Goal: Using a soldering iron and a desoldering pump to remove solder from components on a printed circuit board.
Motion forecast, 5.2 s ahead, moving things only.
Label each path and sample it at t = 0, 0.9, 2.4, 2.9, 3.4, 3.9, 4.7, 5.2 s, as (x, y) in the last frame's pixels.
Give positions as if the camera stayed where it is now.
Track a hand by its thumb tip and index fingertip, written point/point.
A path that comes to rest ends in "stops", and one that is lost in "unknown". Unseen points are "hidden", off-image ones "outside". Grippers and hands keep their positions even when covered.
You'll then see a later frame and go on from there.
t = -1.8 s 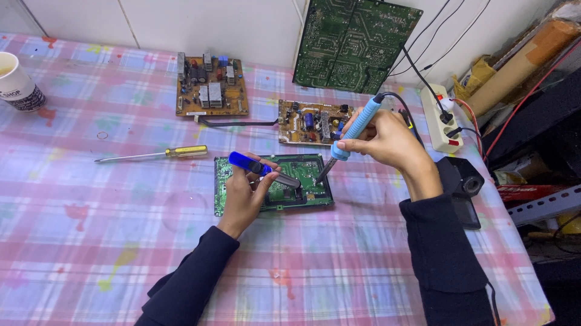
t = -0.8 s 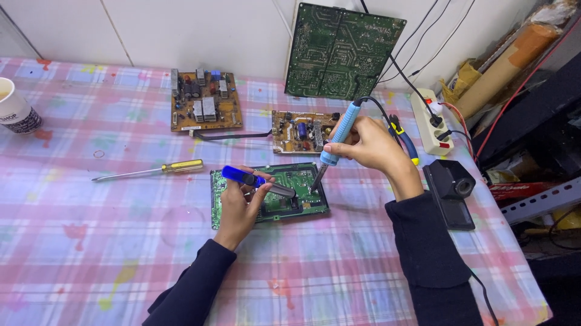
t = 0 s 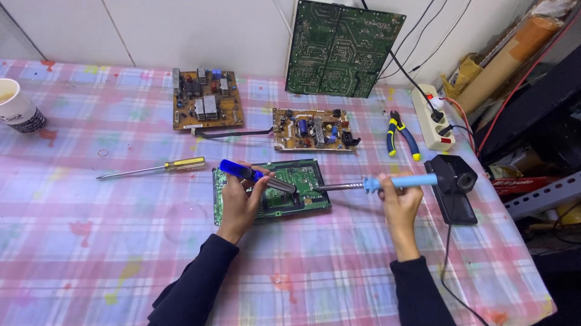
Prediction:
light blue soldering iron: (379, 184) (377, 190) (365, 169) (342, 151) stops
right hand: (380, 174)/(383, 181) (382, 181)/(386, 189) (359, 162)/(367, 164) (332, 146)/(342, 146) (334, 151)/(342, 146) stops

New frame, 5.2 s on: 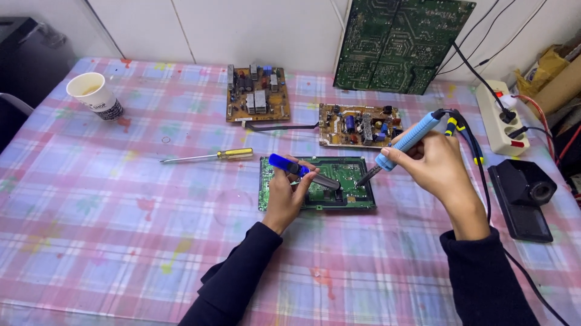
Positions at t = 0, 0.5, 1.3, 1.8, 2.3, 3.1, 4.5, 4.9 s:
light blue soldering iron: (398, 149) (391, 147) (434, 183) (434, 191) (437, 192) (442, 192) (449, 191) (448, 188)
right hand: (385, 152)/(391, 143) (381, 148)/(394, 144) (433, 175)/(438, 177) (437, 182)/(446, 189) (438, 180)/(445, 188) (448, 184)/(450, 192) (457, 183)/(463, 192) (456, 177)/(461, 187)

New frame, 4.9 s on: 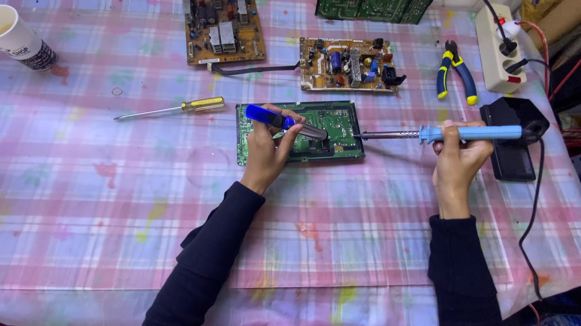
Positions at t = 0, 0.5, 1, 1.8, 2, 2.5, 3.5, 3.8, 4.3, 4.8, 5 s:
light blue soldering iron: (439, 134) (408, 97) (416, 100) (413, 101) (414, 101) (440, 113) (440, 133) (427, 114) (419, 108) (435, 110) (436, 127)
right hand: (449, 122)/(453, 133) (394, 93)/(405, 89) (396, 103)/(411, 98) (392, 106)/(405, 101) (394, 106)/(405, 101) (436, 101)/(443, 110) (444, 120)/(446, 130) (420, 101)/(428, 110) (404, 103)/(416, 102) (433, 100)/(435, 106) (443, 116)/(442, 122)

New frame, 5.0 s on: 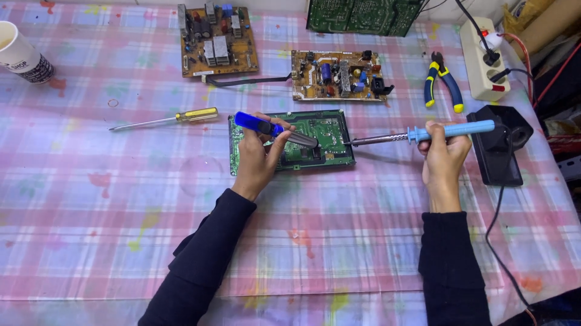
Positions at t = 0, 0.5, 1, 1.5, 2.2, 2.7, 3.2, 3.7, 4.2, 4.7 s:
light blue soldering iron: (423, 134) (419, 135) (420, 138) (416, 140) (410, 142) (411, 142) (411, 141) (412, 142) (406, 129) (380, 123)
small green circuit board with black rim: (290, 141) (291, 141) (292, 136) (295, 131) stops
right hand: (429, 123)/(428, 129) (426, 123)/(430, 133) (425, 125)/(429, 134) (421, 127)/(427, 136) (416, 128)/(424, 137) (416, 128)/(425, 137) (416, 128)/(424, 137) (417, 128)/(423, 137) (394, 122)/(404, 121) (359, 131)/(374, 125)

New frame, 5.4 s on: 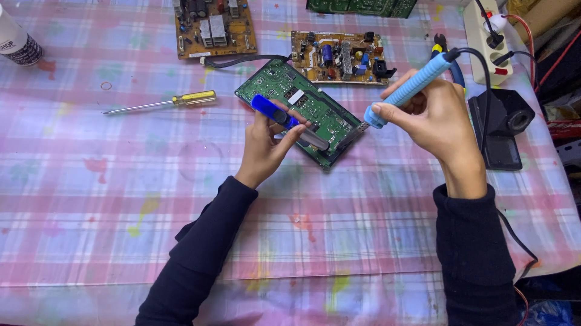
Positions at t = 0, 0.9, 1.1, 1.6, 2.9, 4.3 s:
light blue soldering iron: (390, 102) (444, 130) (440, 130) (420, 135) (394, 92) (383, 102)
blue and grey desoldering pump: (290, 122) (319, 122) (330, 115) (277, 120) (288, 126) (230, 118)
left hand: (302, 127)/(289, 111) (334, 141)/(327, 115) (344, 131)/(336, 108) (295, 123)/(280, 110) (307, 137)/(294, 118) (245, 113)/(233, 103)
right hand: (373, 106)/(385, 104) (451, 121)/(456, 129) (449, 122)/(452, 131) (426, 124)/(430, 131) (376, 89)/(391, 89) (363, 106)/(378, 101)

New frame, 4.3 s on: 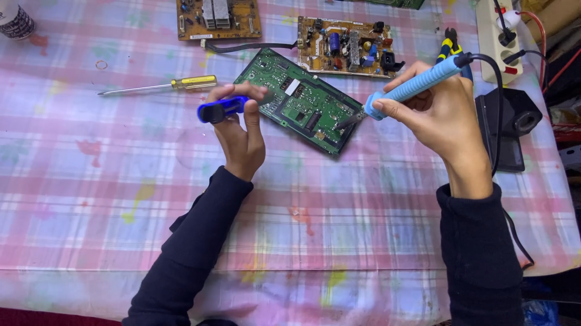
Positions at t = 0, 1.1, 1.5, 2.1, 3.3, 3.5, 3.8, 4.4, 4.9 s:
light blue soldering iron: (394, 97) (396, 96) (396, 95) (395, 99) (422, 126) (421, 127) (421, 127) (424, 125) (427, 123)
blue and grey desoldering pump: (232, 107) (241, 117) (219, 104) (206, 70) (279, 109) (278, 109) (277, 108) (288, 116) (299, 126)
small green circuit board with black rim: (300, 102) (300, 102) (300, 102) (300, 102) (300, 102) (300, 102) (300, 102) (296, 105) (296, 114)
left hand: (248, 102)/(235, 91) (250, 120)/(235, 132) (220, 102)/(205, 110) (220, 72)/(201, 51) (288, 116)/(273, 97) (288, 116)/(272, 97) (288, 117)/(272, 97) (302, 128)/(284, 105) (313, 135)/(303, 116)
right hand: (372, 100)/(388, 96) (380, 94)/(395, 92) (381, 91)/(394, 88) (381, 97)/(394, 96) (429, 113)/(430, 120) (426, 115)/(429, 122) (427, 113)/(428, 120) (432, 113)/(434, 122) (435, 113)/(437, 121)

